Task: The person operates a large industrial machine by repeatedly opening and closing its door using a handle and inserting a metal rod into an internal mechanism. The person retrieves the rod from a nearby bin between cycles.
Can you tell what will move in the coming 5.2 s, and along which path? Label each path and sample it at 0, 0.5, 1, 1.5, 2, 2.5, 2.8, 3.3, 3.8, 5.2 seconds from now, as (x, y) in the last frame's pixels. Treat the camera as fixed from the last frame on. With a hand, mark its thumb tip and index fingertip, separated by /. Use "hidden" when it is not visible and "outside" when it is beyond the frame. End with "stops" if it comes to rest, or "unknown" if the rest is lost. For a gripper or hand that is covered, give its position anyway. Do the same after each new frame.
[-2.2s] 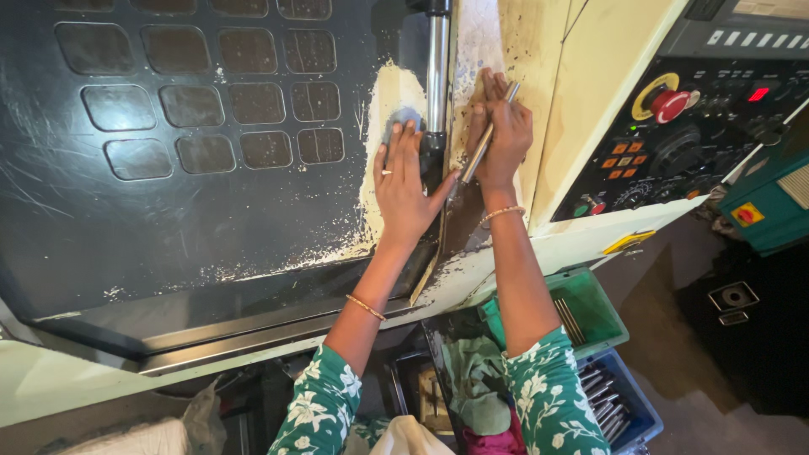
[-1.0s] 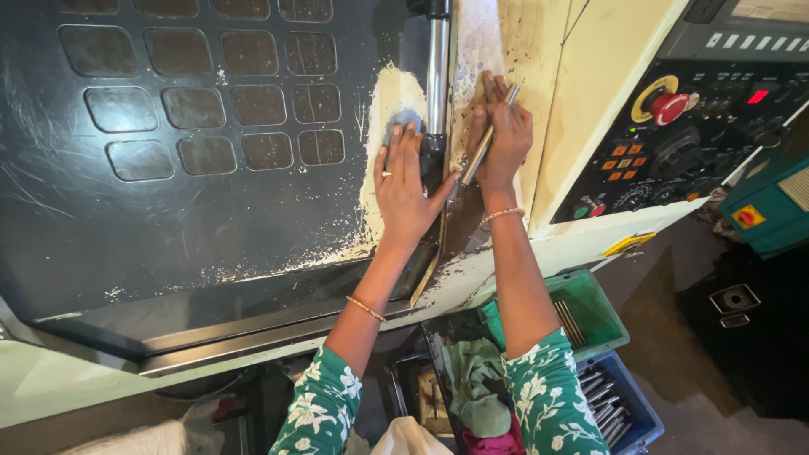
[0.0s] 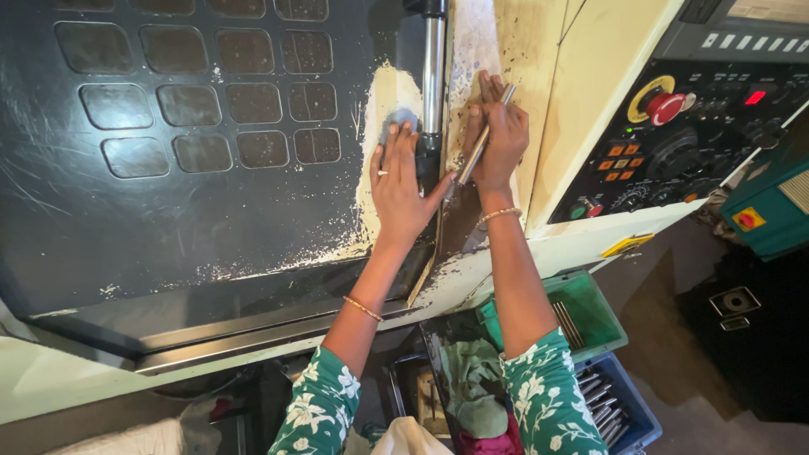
steel rod: (487, 134) (484, 134) (480, 134) (472, 132) (463, 130) (466, 131) (470, 131) (478, 137) (485, 149) (492, 153)
left hand: (451, 171)/(412, 134) (449, 169)/(409, 134) (446, 168)/(405, 132) (439, 167)/(397, 130) (431, 165)/(385, 126) (435, 164)/(386, 123) (439, 164)/(393, 126) (447, 167)/(406, 133) (455, 172)/(414, 138) (460, 179)/(419, 142)
right hand: (477, 103)/(478, 113) (475, 103)/(475, 112) (470, 105)/(472, 112) (464, 103)/(464, 109) (453, 101)/(454, 106) (458, 100)/(458, 106) (462, 101)/(462, 110) (469, 106)/(471, 116) (477, 117)/(479, 129) (483, 120)/(484, 130)

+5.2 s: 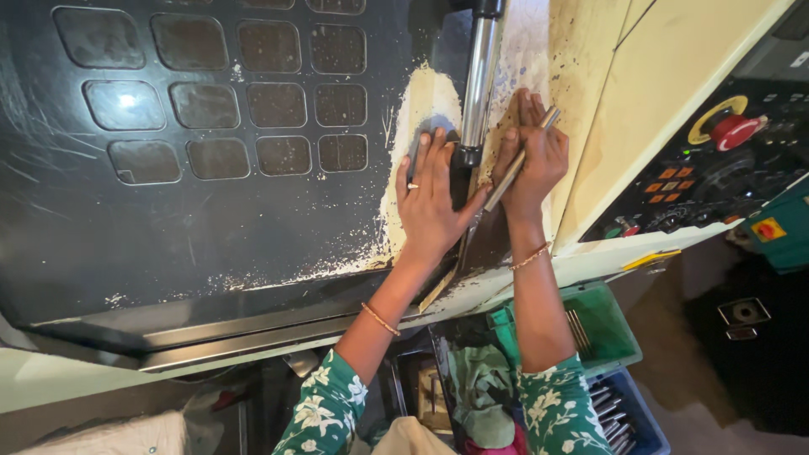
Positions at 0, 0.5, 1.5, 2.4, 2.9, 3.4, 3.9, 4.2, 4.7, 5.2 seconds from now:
left hand: (483, 185)/(444, 144) (484, 186)/(446, 144) (484, 183)/(446, 143) (485, 182)/(447, 141) (485, 181)/(447, 141) (482, 180)/(446, 138) (497, 95)/(489, 89) (498, 63)/(519, 49) (451, 42)/(501, 42) (465, 38)/(504, 65)
right hand: (515, 124)/(514, 134) (517, 127)/(517, 135) (518, 125)/(517, 135) (518, 126)/(520, 135) (518, 123)/(518, 131) (516, 123)/(518, 134) (515, 120)/(514, 128) (509, 125)/(513, 123) (514, 122)/(513, 122) (521, 117)/(521, 119)

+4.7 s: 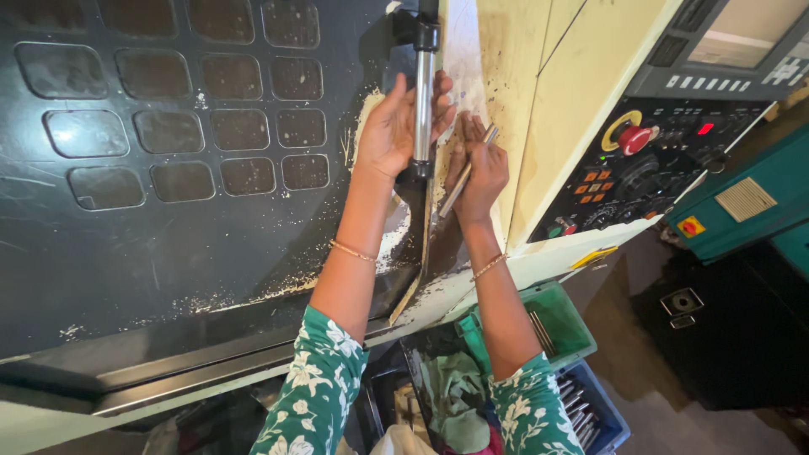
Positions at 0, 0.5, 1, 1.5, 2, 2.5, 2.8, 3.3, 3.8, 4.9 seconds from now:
dark sliding machine door with handle: (229, 191) (231, 188) (211, 191) (146, 199) (103, 199) (96, 226) (87, 234) (94, 217) (87, 199) (100, 203)
steel rod: (468, 171) (474, 165) (478, 156) (484, 152) (494, 155) (511, 156) (513, 158) (337, 170) (202, 124) (210, 118)
left hand: (399, 71)/(444, 70) (411, 67)/(448, 90) (418, 52)/(450, 91) (325, 54)/(365, 95) (167, 73)/(185, 104) outside/(21, 113) outside outside outside outside
right hand: (462, 140)/(461, 140) (467, 135)/(468, 137) (475, 127)/(474, 111) (479, 122)/(477, 123) (490, 124)/(488, 124) (502, 124)/(505, 135) (503, 127)/(506, 128) (318, 129)/(319, 133) (172, 101)/(203, 117) (195, 78)/(186, 88)

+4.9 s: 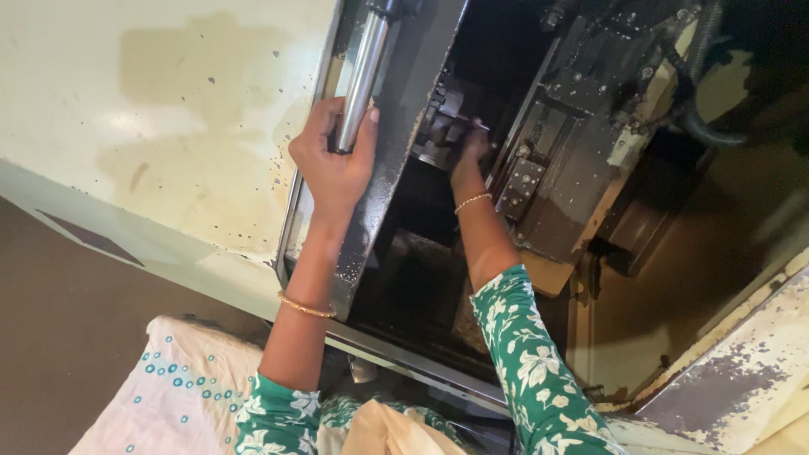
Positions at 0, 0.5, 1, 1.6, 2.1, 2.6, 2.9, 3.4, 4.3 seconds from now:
dark sliding machine door with handle: (379, 171) (377, 164) (371, 158) (353, 145) (340, 148) (354, 140) (353, 133) (371, 157) (337, 170)
steel rod: (474, 136) (486, 133) (465, 123) (448, 120) (446, 119) (448, 118) (452, 118) (452, 118) hidden
steel rod: (460, 120) (467, 140) (471, 119) (467, 138) (465, 142) (463, 143) (472, 135) (477, 135) (609, 434)
left hand: (370, 110)/(356, 106) (357, 119)/(337, 112) (349, 119)/(330, 113) (324, 125)/(302, 122) (322, 127)/(298, 124) (327, 122)/(304, 119) (330, 120)/(309, 118) (352, 128)/(324, 117) (352, 119)/(321, 111)
right hand: (483, 101)/(470, 105) (511, 103)/(502, 101) (478, 94)/(468, 94) (437, 131)/(466, 110) (436, 147)/(464, 115) (437, 143)/(467, 111) (450, 113)/(462, 106) (451, 111)/(461, 109) (599, 444)/(604, 423)

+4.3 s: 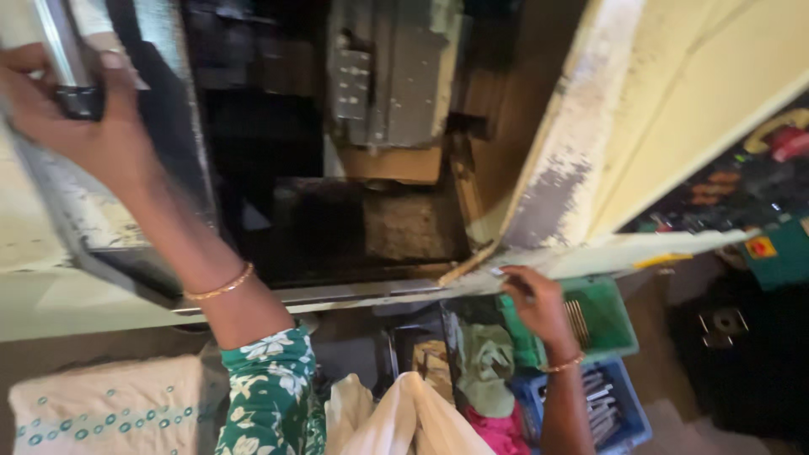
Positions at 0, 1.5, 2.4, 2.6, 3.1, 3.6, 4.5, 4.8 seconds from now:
dark sliding machine door with handle: (145, 133) (325, 162) (319, 154) stops
steel rod: (503, 274) (589, 285) (474, 310) (476, 311) (472, 317) (511, 300) (487, 319) (495, 323)
small dark metal gauge: hidden hidden hidden hidden (466, 326) (483, 307) (477, 304) (471, 299)
left hand: (114, 58)/(60, 59) (508, 140)/(477, 102) (487, 165)/(470, 130) (489, 162)/(474, 127) (480, 287)/(486, 281) (476, 280)/(474, 297) (477, 275)/(477, 299) (473, 268)/(475, 291)
right hand: (502, 286)/(501, 268) (572, 289)/(582, 281) (459, 304)/(479, 277) (456, 311)/(474, 290) (453, 326)/(469, 319) (497, 310)/(499, 294) (492, 320)/(490, 320) (502, 321)/(491, 321)

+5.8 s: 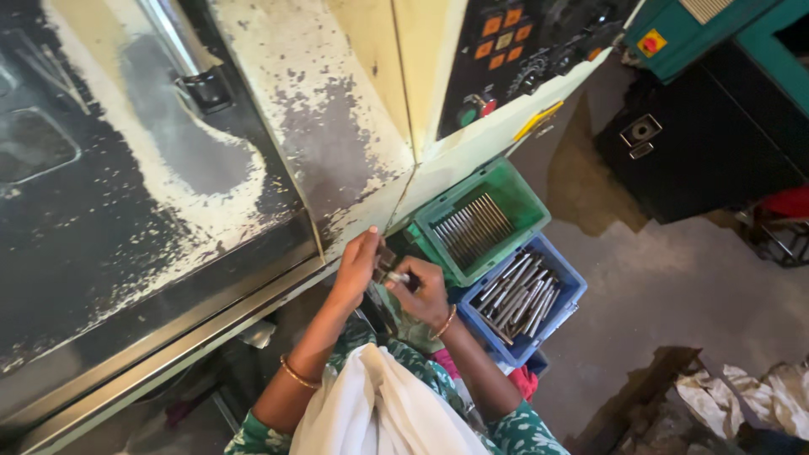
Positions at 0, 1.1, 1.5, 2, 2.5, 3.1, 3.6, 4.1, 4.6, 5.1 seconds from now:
steel rod: (399, 278) (448, 238) (447, 236) (445, 245) (445, 245) (445, 245) (445, 245) (445, 245) hidden hidden
steel rod: hidden hidden hidden hidden hidden (520, 266) (520, 265) (552, 257) (531, 162) (420, 83)
left hand: (370, 226)/(382, 248) (216, 195)/(187, 184) (237, 124)/(124, 88) (224, 134)/(118, 90) (224, 128)/(137, 106) (211, 127)/(133, 106) (208, 124)/(140, 99) (255, 109)/(197, 70) (286, 92)/(236, 42) (302, 86)/(254, 34)
right hand: (386, 282)/(399, 279) (435, 236)/(438, 229) (445, 229)/(448, 218) (504, 226)/(510, 219) (506, 263)/(520, 263) (502, 267)/(530, 245) (500, 262)/(512, 252) (539, 253)/(567, 240) (546, 167)/(553, 136) (443, 89)/(432, 31)

